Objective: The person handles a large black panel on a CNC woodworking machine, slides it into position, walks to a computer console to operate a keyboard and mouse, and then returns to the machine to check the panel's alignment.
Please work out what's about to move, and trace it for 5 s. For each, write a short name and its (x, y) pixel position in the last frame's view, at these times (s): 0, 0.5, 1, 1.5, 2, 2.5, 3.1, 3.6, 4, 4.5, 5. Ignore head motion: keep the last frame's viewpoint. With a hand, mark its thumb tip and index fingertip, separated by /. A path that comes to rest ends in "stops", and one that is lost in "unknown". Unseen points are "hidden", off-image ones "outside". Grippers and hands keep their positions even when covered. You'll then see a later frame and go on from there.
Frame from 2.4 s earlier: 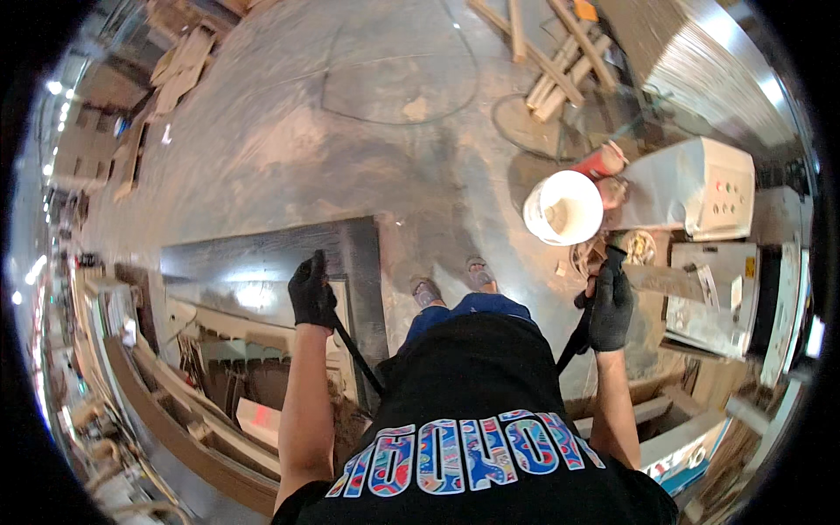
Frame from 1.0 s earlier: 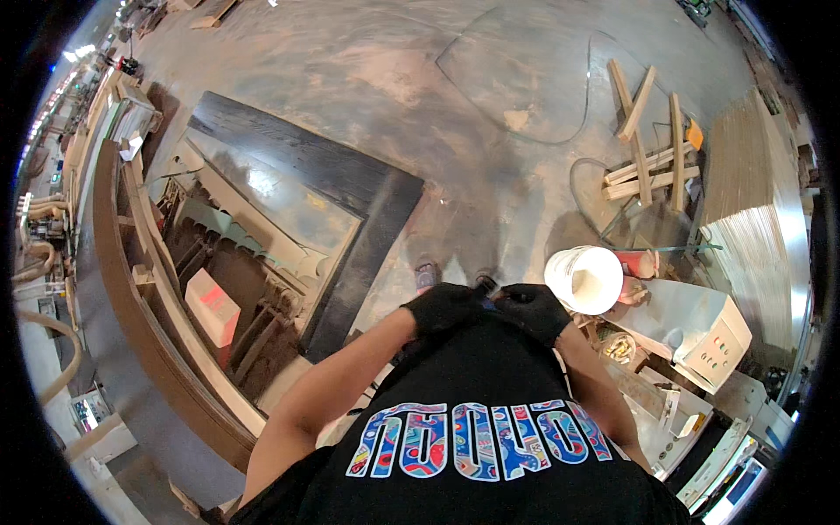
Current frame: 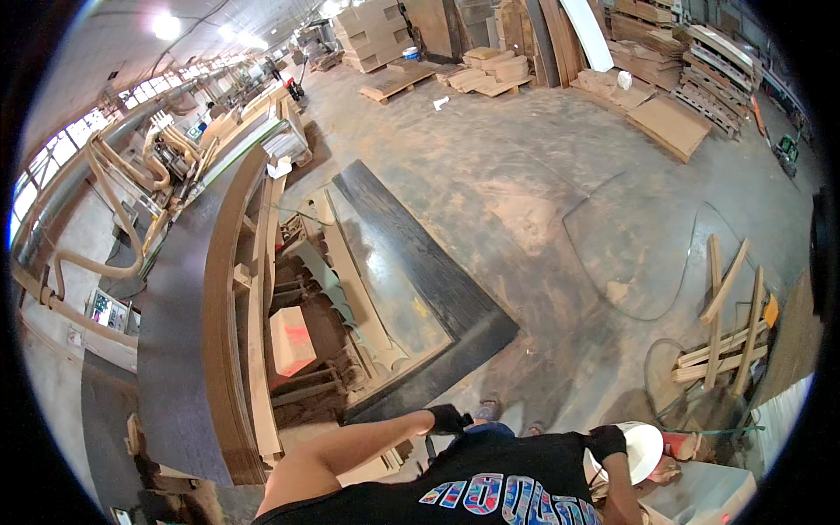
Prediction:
left hand: (462, 433)/(451, 433) (438, 384)/(441, 395) (411, 373)/(420, 383) (437, 383)/(442, 395) (475, 372)/(481, 383) (464, 353)/(471, 366) (429, 383)/(437, 393) (401, 405)/(412, 416) (424, 399)/(438, 399) (492, 418)/(503, 419) (433, 364)/(439, 374)
right hand: (582, 440)/(590, 437) (619, 459)/(620, 460) (661, 463)/(660, 461) (685, 474)/(696, 459) (577, 432)/(576, 428) (582, 441)/(577, 433) (573, 404)/(574, 407) (560, 387)/(551, 378) (607, 379)/(606, 366) (546, 430)/(550, 424) (593, 432)/(587, 434)

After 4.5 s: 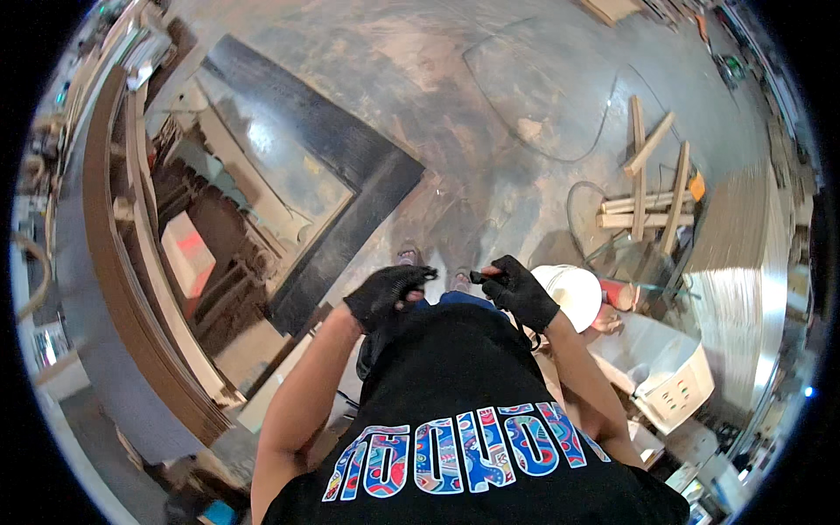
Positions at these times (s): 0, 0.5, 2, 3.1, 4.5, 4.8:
left hand: (420, 280)/(433, 278) (338, 225)/(347, 235) (349, 250)/(350, 256) (359, 252)/(368, 257) (314, 214)/(327, 217) (353, 212)/(356, 222)
right hand: (485, 285)/(488, 278) (538, 284)/(530, 285) (608, 332)/(613, 326) (520, 368)/(517, 361) (519, 282)/(520, 277) (501, 284)/(511, 275)

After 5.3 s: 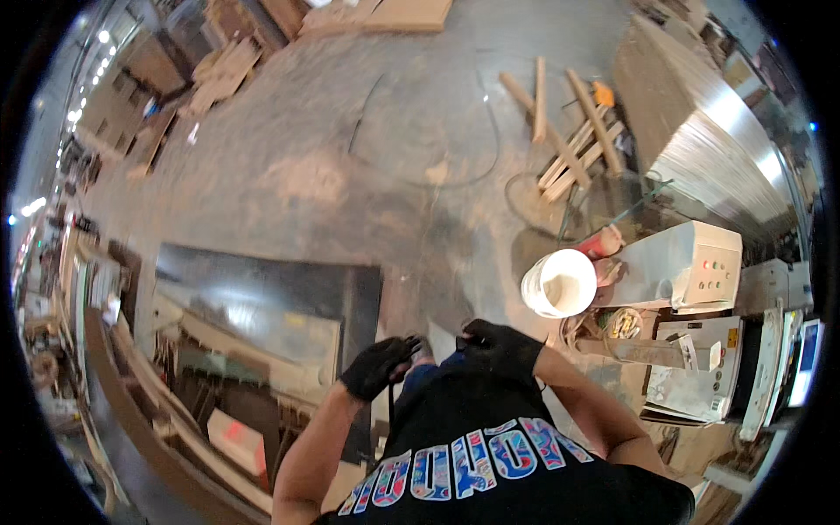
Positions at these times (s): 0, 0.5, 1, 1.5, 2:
left hand: (407, 355)/(415, 348) (434, 358)/(435, 369) (443, 369)/(450, 368) (449, 375)/(457, 364) (450, 368)/(467, 350)
right hand: (465, 351)/(466, 340) (466, 363)/(461, 346) (468, 363)/(458, 346) (462, 363)/(450, 330) (459, 363)/(450, 323)

